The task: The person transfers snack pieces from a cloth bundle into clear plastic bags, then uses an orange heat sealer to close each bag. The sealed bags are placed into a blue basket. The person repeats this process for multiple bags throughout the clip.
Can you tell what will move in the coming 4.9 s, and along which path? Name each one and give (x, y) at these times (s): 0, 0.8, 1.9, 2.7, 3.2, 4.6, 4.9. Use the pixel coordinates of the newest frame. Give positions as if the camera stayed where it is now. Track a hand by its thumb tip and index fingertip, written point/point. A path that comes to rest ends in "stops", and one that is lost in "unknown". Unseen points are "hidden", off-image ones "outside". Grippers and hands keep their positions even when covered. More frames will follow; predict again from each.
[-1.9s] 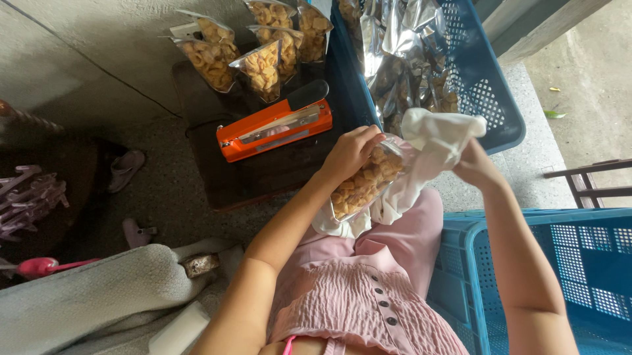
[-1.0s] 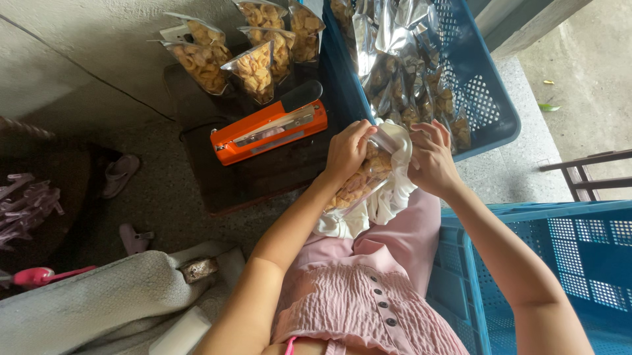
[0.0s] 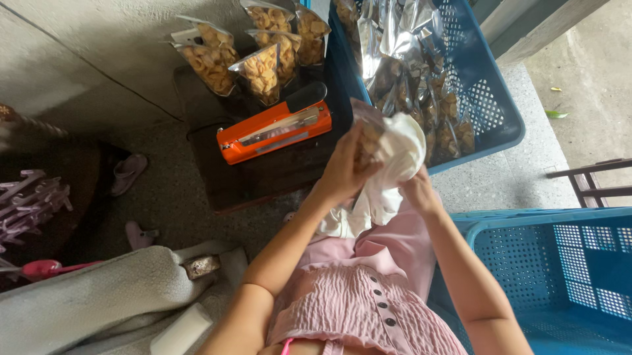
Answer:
white cloth: (390, 168) (365, 127) (375, 137) (379, 166) (364, 195) (344, 190) (367, 158)
clear foil-backed snack bag: (368, 138) (346, 122) (351, 112) (369, 113) (374, 115) (348, 128) (352, 124)
left hand: (384, 165)/(360, 119) (328, 137)/(358, 127) (338, 135)/(369, 125) (372, 134)/(365, 120) (348, 100)/(348, 95) (310, 128)/(334, 108) (339, 151)/(342, 134)
right hand: (398, 176)/(386, 165) (347, 145)/(353, 117) (350, 147)/(367, 127) (362, 166)/(360, 160) (402, 172)/(398, 164) (348, 182)/(349, 186) (359, 171)/(354, 159)

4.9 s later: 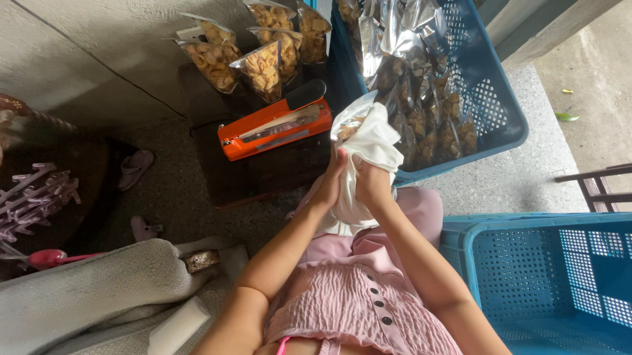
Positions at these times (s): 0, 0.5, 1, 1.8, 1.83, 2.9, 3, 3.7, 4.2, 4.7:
white cloth: (367, 158) (350, 184) (356, 198) stops
clear foil-backed snack bag: (352, 122) (332, 120) (346, 54) (316, 56) (315, 56) (319, 47) stops
clear foil-backed snack bag: (211, 64) (211, 64) (211, 64) (211, 64) (211, 64) (211, 64) (211, 64) (211, 64) (188, 60) (182, 52)
clear foil-backed snack bag: (217, 35) (217, 35) (217, 35) (217, 35) (217, 35) (228, 42) (232, 45) (252, 38) (250, 31) (250, 31)
clear foil-backed snack bag: (262, 71) (262, 71) (262, 71) (262, 71) (262, 71) (257, 76) (262, 77) (266, 75) (240, 58) (208, 40)
left hand: (338, 148)/(342, 132) (329, 130)/(325, 104) (345, 56)/(352, 20) (286, 35)/(289, 28) (288, 39)/(289, 27) (213, 19)/(224, 2) (222, 13)/(227, 14) (241, 7)/outside (184, 48)/(192, 44) (181, 38)/(181, 24)
right hand: (359, 169)/(354, 158) (341, 190)/(338, 180) (397, 93)/(413, 43) (320, 53)/(327, 34) (320, 53)/(327, 34) (261, 60)/(261, 49) (266, 56)/(268, 51) (272, 56)/(274, 53) (244, 41)/(245, 38) (212, 19)/(208, 7)

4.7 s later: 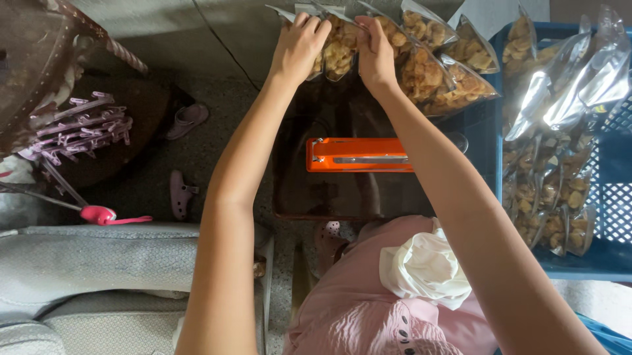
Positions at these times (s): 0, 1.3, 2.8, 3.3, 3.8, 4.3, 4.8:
white cloth: (425, 268) (425, 268) (425, 268) (468, 279) (448, 274) (481, 261) (570, 332)
clear foil-backed snack bag: (308, 54) (326, 64) stops
clear foil-backed snack bag: (339, 47) (363, 64) stops
clear foil-backed snack bag: (527, 104) (522, 114) (446, 251) (441, 256) (437, 257) (428, 257) (458, 277)
left hand: (314, 39)/(322, 26) (515, 120)/(513, 96) (456, 196)/(464, 200) (468, 206)/(469, 209) (451, 204)/(454, 201) (447, 210)/(452, 207) (507, 245)/(505, 245)
right hand: (360, 32)/(360, 17) (545, 257)/(543, 252) (494, 274)/(494, 290) (527, 303)/(523, 304) (454, 249)/(456, 240) (505, 280)/(507, 273) (605, 340)/(604, 323)

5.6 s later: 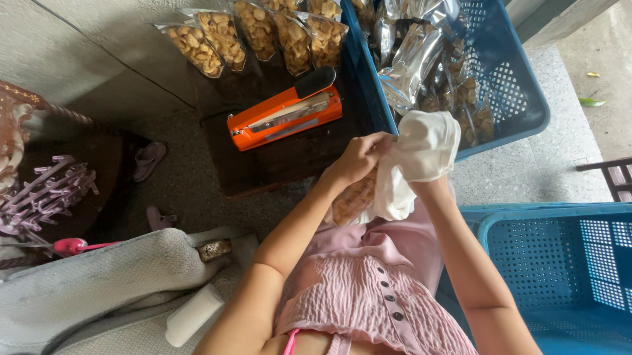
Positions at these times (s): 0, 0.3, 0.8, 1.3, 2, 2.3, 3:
white cloth: (417, 158) (411, 162) (411, 167) (410, 154) (433, 157) (427, 147) (426, 154)
clear foil-backed snack bag: (357, 191) (357, 190) (360, 172) (358, 178) (363, 166) (367, 172) (368, 170)
left hand: (389, 148)/(395, 140) (382, 143)/(387, 140) (380, 128)/(385, 124) (389, 132)/(393, 128) (383, 119)/(385, 129) (395, 128)/(388, 144) (381, 125)/(382, 137)
right hand: (397, 151)/(399, 148) (402, 162)/(399, 155) (402, 164)/(398, 156) (402, 154)/(399, 142) (408, 172)/(426, 117) (406, 161)/(419, 105) (413, 158)/(420, 114)

